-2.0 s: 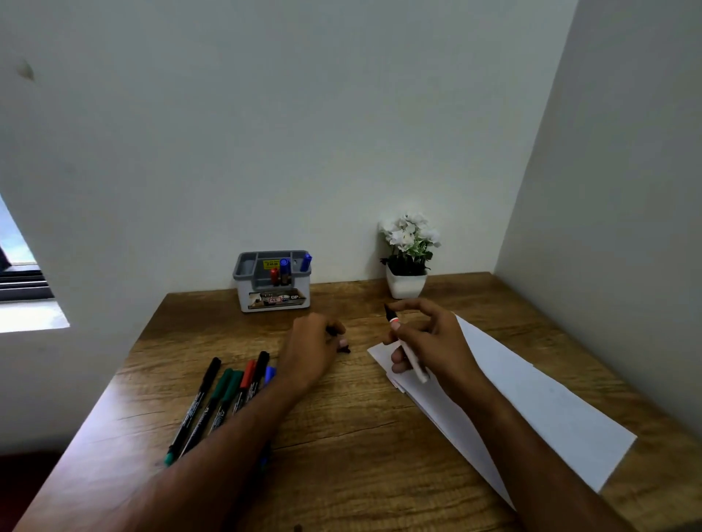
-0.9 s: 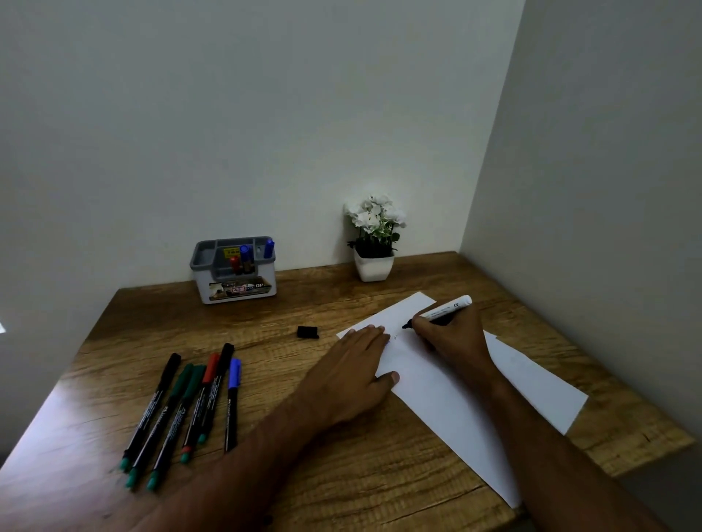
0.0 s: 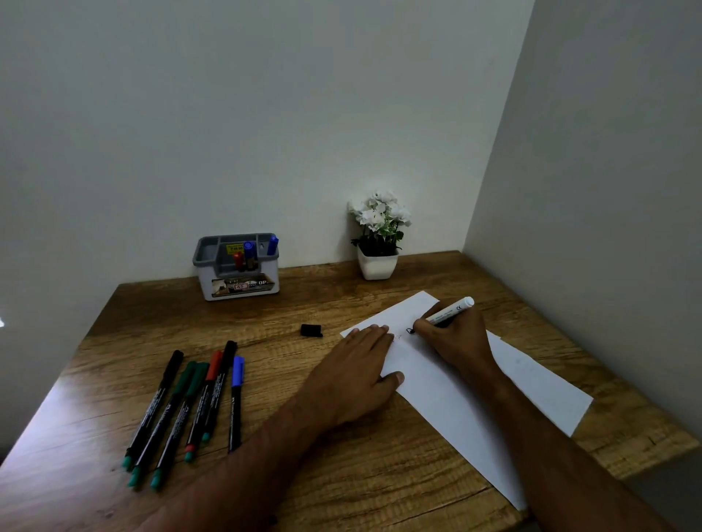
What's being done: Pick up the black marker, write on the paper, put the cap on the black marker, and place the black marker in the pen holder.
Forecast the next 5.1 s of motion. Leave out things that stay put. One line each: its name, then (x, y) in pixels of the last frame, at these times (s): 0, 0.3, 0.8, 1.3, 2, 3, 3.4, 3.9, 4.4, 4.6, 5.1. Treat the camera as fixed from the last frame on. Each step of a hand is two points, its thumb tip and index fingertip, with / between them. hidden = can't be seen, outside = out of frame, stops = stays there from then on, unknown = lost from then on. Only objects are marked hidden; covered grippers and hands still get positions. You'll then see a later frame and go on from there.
white-barrelled black marker: (444, 314) (444, 312) (448, 312) (449, 311) (446, 298) (367, 317) (353, 314) (333, 305) (262, 291) (226, 278) (207, 250)
wide black marker cap: (311, 330) (311, 330) (311, 330) (311, 330) (311, 330) (304, 318) (305, 312) (295, 300) (233, 274) (206, 262) (189, 231)
left hand: (403, 368)/(393, 323) (402, 369)/(393, 323) (402, 369)/(393, 323) (401, 369)/(392, 324) (400, 356)/(388, 313) (308, 325)/(317, 318) (311, 312)/(320, 306) (292, 296)/(306, 286) (253, 286)/(248, 262) (220, 272)/(215, 248) (195, 242)/(195, 222)
right hand: (414, 323)/(421, 323) (418, 320)/(425, 320) (419, 321)/(425, 324) (421, 321)/(426, 322) (418, 302)/(420, 301) (363, 318)/(361, 311) (349, 314)/(345, 312) (335, 303)/(328, 303) (254, 296)/(253, 284) (224, 276)/(227, 267) (242, 280)/(242, 266)

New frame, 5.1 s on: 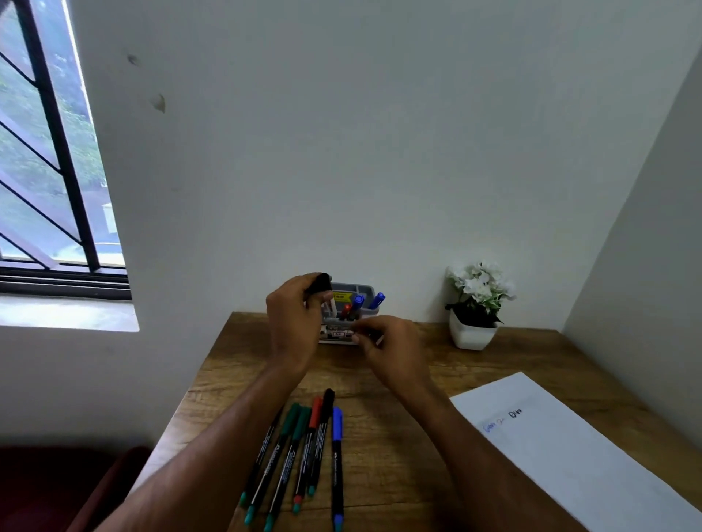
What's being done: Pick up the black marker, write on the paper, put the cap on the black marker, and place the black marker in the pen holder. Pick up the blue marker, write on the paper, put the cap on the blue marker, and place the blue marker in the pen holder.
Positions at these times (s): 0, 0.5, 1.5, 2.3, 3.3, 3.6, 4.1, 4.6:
white-barrelled black marker: (327, 299) (336, 309) stops
wide black marker cap: (321, 283) (333, 299) stops
slim blue marker: (337, 468) (337, 468) (337, 468) (375, 465) (443, 409) (459, 408) (566, 350) (585, 393)
blue marker cap: (337, 423) (337, 423) (337, 423) (350, 421) (402, 391) (407, 404) stops
left hand: (322, 292)/(324, 275) (331, 306)/(338, 288) (341, 366)/(352, 351) (348, 409)/(369, 395) (393, 381)/(404, 380) (400, 401)/(406, 389) (475, 402)/(471, 379) (514, 459)/(502, 405)
right hand: (353, 333)/(354, 319) (359, 336)/(359, 326) (354, 374)/(349, 366) (346, 425)/(359, 421) (426, 401)/(442, 423) (444, 398)/(441, 401) (545, 368)/(533, 344) (551, 393)/(548, 386)

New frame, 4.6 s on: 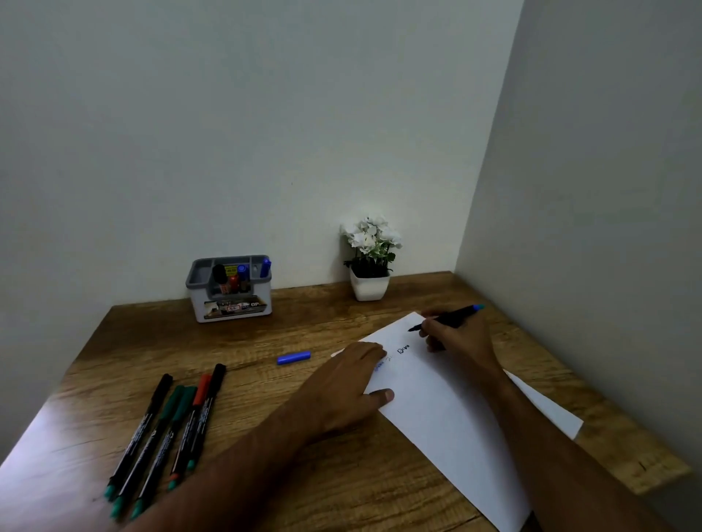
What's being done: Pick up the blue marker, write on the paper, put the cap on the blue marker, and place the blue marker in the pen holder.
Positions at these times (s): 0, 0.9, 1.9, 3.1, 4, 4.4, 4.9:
slim blue marker: (449, 317) (447, 324) (450, 324) (406, 308) (357, 336) (353, 334) (339, 322)
blue marker cap: (293, 358) (293, 358) (293, 358) hidden (292, 343) (314, 343) (305, 329)
left hand: (395, 387)/(387, 343) (394, 388)/(388, 345) (394, 389)/(388, 345) (319, 353)/(320, 323) (285, 342)/(292, 334) (305, 338)/(314, 336) (293, 326)/(300, 326)
right hand: (428, 323)/(425, 317) (419, 336)/(421, 337) (419, 333)/(423, 335) (383, 309)/(381, 305) (350, 335)/(344, 333) (342, 332)/(337, 334) (330, 321)/(326, 322)

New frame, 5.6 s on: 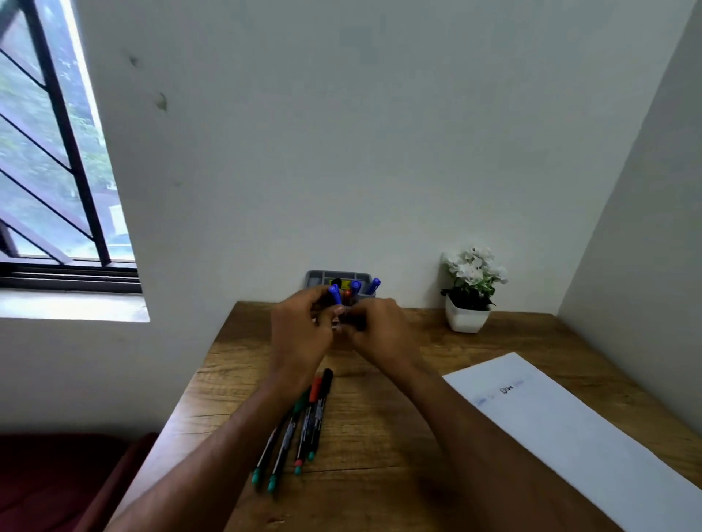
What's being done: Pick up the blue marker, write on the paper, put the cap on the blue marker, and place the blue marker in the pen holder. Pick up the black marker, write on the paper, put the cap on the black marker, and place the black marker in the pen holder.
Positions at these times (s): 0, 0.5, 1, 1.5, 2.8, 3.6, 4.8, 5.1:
slim blue marker: (341, 307) (307, 275) (312, 287) stops
blue marker cap: (336, 294) (300, 263) (309, 281) (312, 287) stops
slim black marker: (319, 414) (319, 414) (319, 414) (319, 414) (354, 368) (412, 369) (590, 351) (584, 367)
slim black marker cap: (326, 382) (326, 382) (326, 382) (326, 382) (347, 351) (381, 353) (386, 367) (386, 367)
left hand: (338, 308)/(337, 285) (295, 273)/(303, 257) (309, 292)/(316, 283) (302, 296)/(297, 281) (351, 362)/(364, 352) (383, 356)/(396, 354) (489, 405)/(475, 366) (490, 428)/(485, 381)
right hand: (340, 323)/(339, 314) (325, 294)/(321, 283) (331, 310)/(327, 296) (334, 320)/(332, 306) (355, 365)/(358, 361) (399, 365)/(408, 388) (552, 347)/(545, 346) (545, 366)/(543, 368)

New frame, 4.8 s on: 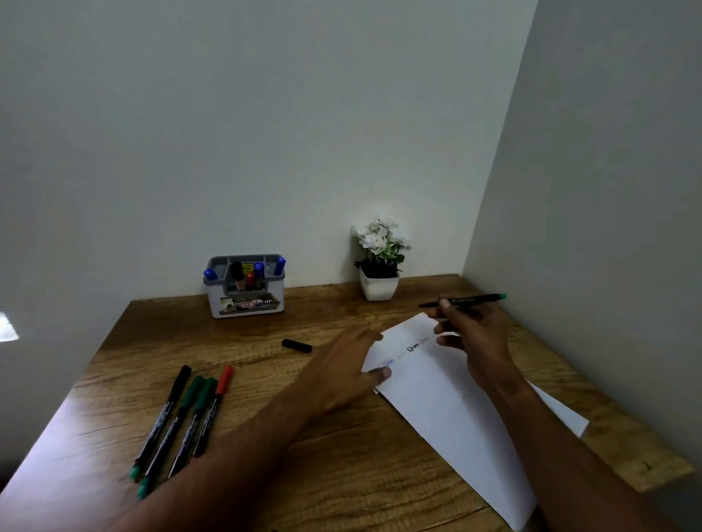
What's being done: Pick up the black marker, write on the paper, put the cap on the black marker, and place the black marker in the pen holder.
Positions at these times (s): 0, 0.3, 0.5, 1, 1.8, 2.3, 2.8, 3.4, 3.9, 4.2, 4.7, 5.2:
slim black marker: (464, 301) (464, 316) (462, 318) (465, 319) (466, 320) (468, 319) (468, 319) (440, 305) (384, 313) (370, 322) (369, 325) (364, 325)
slim black marker cap: (297, 346) (297, 346) (297, 346) (297, 346) (297, 346) (297, 346) (297, 346) (297, 346) (304, 346) (307, 342) (319, 334) (331, 330)
left hand: (391, 365)/(381, 331) (394, 386)/(390, 343) (394, 387)/(393, 344) (394, 388)/(393, 346) (395, 387)/(394, 345) (394, 388)/(393, 346) (395, 387)/(394, 345) (379, 364)/(375, 328) (305, 349)/(311, 338) (305, 343)/(311, 342) (317, 334)/(325, 329) (328, 329)/(338, 327)
right hand: (444, 302)/(439, 303) (442, 320)/(441, 322) (442, 329)/(438, 329) (439, 332)/(441, 332) (441, 331)/(444, 334) (442, 329)/(443, 331) (443, 330)/(445, 333) (411, 310)/(415, 308) (366, 314)/(360, 315) (356, 322)/(352, 322) (354, 324)/(351, 324) (347, 324)/(347, 327)

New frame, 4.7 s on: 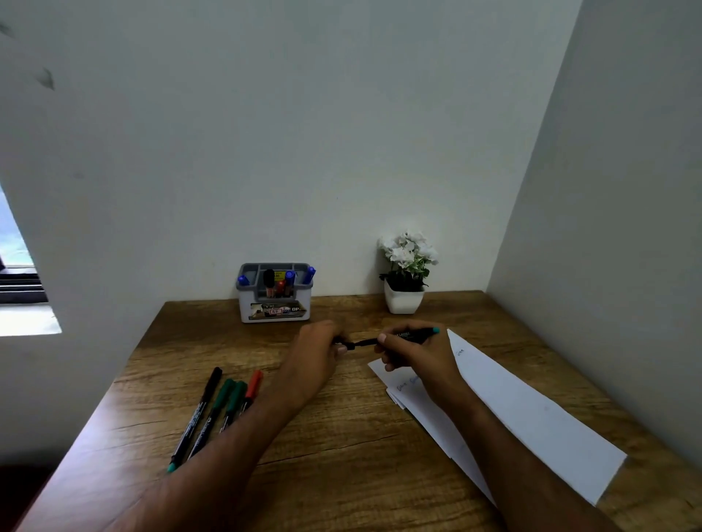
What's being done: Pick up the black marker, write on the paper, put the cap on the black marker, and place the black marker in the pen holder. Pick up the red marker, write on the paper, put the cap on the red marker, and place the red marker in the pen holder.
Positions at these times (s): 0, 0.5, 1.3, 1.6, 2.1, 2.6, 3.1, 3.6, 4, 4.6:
slim black marker: (396, 338) (392, 338) (334, 323) (310, 292) (301, 266) (303, 278) (300, 280) stops
slim black marker cap: (347, 344) (359, 341) (309, 313) (300, 277) (297, 254) (301, 273) (299, 276) stops
slim red marker: (250, 393) (250, 393) (250, 393) (250, 393) (250, 393) (250, 393) (250, 393) (250, 393) (234, 432) (270, 367)
left hand: (344, 344)/(352, 340) (356, 340)/(365, 339) (321, 320)/(320, 302) (303, 285)/(303, 266) (293, 261)/(300, 248) (303, 279)/(305, 266) (293, 276)/(297, 263) (248, 376)/(274, 368) (251, 378)/(270, 371) (284, 357)/(291, 348)
right hand: (383, 336)/(380, 336) (376, 336)/(376, 339) (350, 333)/(350, 325) (312, 301)/(313, 291) (325, 300)/(326, 288) (329, 313)/(326, 301) (324, 315)/(321, 303) (272, 372)/(271, 368) (245, 393)/(262, 391) (289, 359)/(295, 356)

